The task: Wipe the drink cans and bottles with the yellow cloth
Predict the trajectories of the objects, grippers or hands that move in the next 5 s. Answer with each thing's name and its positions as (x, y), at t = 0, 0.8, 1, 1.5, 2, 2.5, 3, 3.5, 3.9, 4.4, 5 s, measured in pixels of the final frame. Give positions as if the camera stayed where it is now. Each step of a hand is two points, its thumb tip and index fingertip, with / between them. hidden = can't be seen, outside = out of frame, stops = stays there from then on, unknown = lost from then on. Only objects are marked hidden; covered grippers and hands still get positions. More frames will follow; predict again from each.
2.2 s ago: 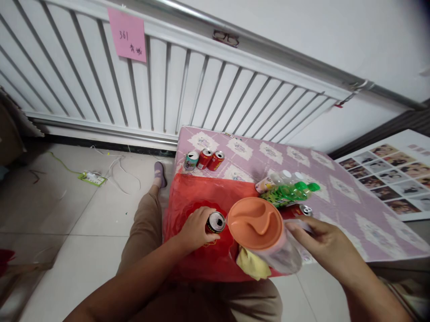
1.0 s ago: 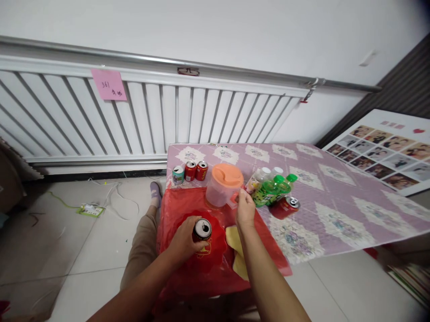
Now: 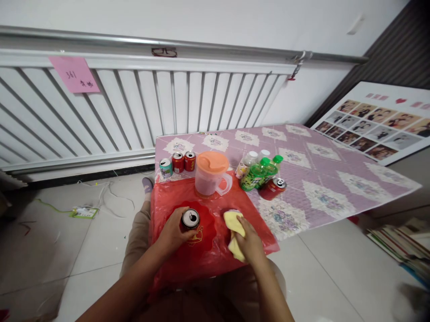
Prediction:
yellow cloth: (235, 233) (197, 212) (197, 210) (199, 217) (193, 231) (200, 229) (208, 242) (198, 240) (207, 236) (197, 240) (197, 236)
left hand: (194, 230)/(189, 210) (194, 231)/(191, 209) (195, 230)/(191, 210) (196, 231)/(192, 210) (194, 227)/(190, 210) (194, 229)/(191, 209) (192, 236)/(190, 206) (190, 228)/(187, 206) (184, 233)/(187, 203) (190, 226)/(184, 204) (189, 225)/(188, 205)
right hand: (237, 230)/(236, 217) (206, 217)/(197, 198) (204, 222)/(190, 206) (204, 227)/(194, 212) (204, 250)/(190, 230) (208, 222)/(205, 203) (212, 230)/(209, 218) (201, 229)/(204, 215) (212, 224)/(212, 213) (202, 228)/(203, 216) (201, 227)/(204, 213)

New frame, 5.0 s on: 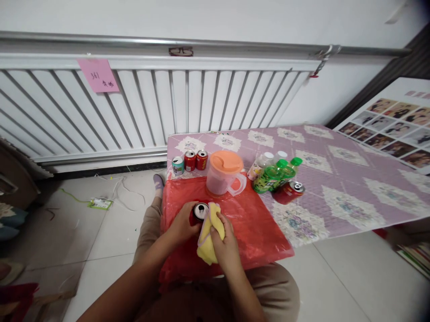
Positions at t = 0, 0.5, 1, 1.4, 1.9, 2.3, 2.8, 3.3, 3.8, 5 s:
yellow cloth: (210, 234) (217, 234) (213, 239) (210, 235) (211, 237) (215, 241) (212, 235) (220, 233) (214, 251) (221, 238)
left hand: (201, 223)/(200, 203) (196, 225)/(198, 200) (200, 226)/(195, 202) (198, 224)/(200, 204) (199, 225)/(200, 202) (199, 226)/(200, 200) (200, 219)/(197, 196) (201, 227)/(203, 200) (203, 220)/(202, 193) (201, 230)/(200, 202)
right hand: (213, 226)/(216, 213) (220, 224)/(222, 213) (216, 227)/(218, 216) (213, 229)/(215, 214) (216, 233)/(214, 216) (220, 240)/(214, 222) (217, 240)/(209, 223) (223, 232)/(215, 210) (218, 226)/(205, 222) (222, 227)/(217, 209)

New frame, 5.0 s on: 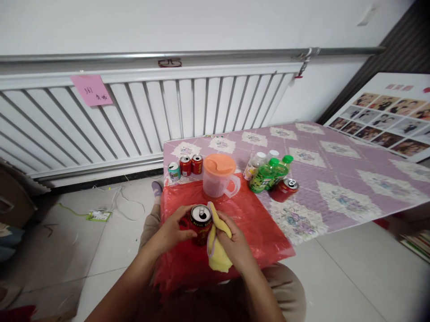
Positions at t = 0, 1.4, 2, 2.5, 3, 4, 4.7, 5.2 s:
yellow cloth: (218, 241) (218, 239) (206, 228) (209, 249) (206, 259) (218, 260) (239, 232) (269, 245)
large red can with dark rim: (201, 223) (201, 223) (188, 208) (194, 214) (191, 213) (183, 209) (200, 220) (216, 234)
left hand: (198, 234)/(196, 206) (200, 238)/(199, 209) (195, 216)/(187, 198) (192, 220)/(188, 197) (197, 220)/(186, 196) (190, 217)/(180, 197) (202, 225)/(194, 203) (218, 247)/(215, 215)
right hand: (218, 229)/(213, 212) (218, 233)/(213, 214) (206, 242)/(198, 222) (209, 228)/(206, 214) (202, 231)/(192, 232) (221, 254)/(208, 231) (239, 244)/(235, 227) (219, 256)/(220, 219)

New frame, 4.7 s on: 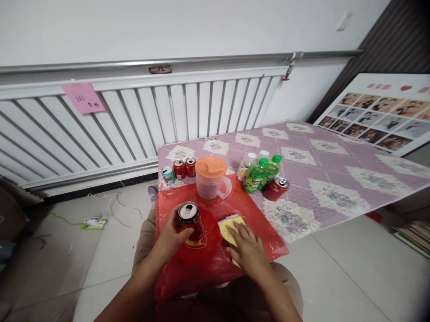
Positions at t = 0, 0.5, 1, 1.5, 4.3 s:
large red can with dark rim: (191, 223) (208, 235) (227, 225) (228, 223) (267, 195)
left hand: (194, 227)/(186, 205) (209, 249)/(207, 217) (224, 239)/(217, 210) (230, 232)/(221, 206) (219, 244)/(216, 232)
right hand: (233, 244)/(228, 228) (211, 257)/(212, 221) (221, 239)/(228, 216) (226, 236)/(235, 215) (259, 198)/(269, 197)

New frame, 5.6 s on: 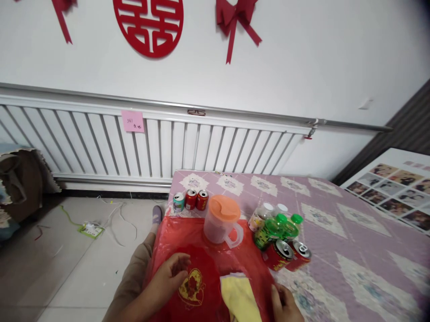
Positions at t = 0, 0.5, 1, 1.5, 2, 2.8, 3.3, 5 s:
small red can: (202, 200) (202, 200) (203, 200) (204, 200) (199, 185) (190, 269) (190, 275) (192, 275)
left hand: (190, 274)/(191, 260) (192, 215)/(197, 206) (205, 201)/(206, 190) (207, 203)/(209, 195) (195, 188)/(199, 173) (192, 281)/(196, 249) (191, 293)/(195, 249) (190, 288)/(196, 256)

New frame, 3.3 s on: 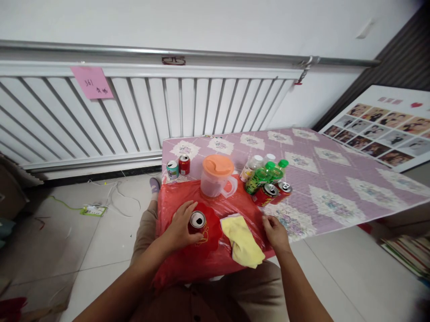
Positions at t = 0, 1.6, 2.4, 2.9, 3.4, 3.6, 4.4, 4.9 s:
clear pitcher with orange lid: (217, 176) (219, 169) (243, 190) (246, 210) (230, 212) (227, 214) (219, 214) (223, 214)
left hand: (199, 235)/(198, 204) (198, 232)/(199, 209) (198, 233)/(198, 210) (196, 232)/(194, 209) (195, 227)/(191, 204) (195, 226)/(191, 203) (195, 229)/(193, 205) (197, 229)/(194, 206)
right hand: (262, 216)/(262, 220) (241, 165)/(240, 174) (273, 183)/(274, 194) (274, 199)/(275, 205) (248, 200)/(255, 205) (243, 202)/(251, 209) (232, 205)/(244, 208) (235, 206)/(244, 207)

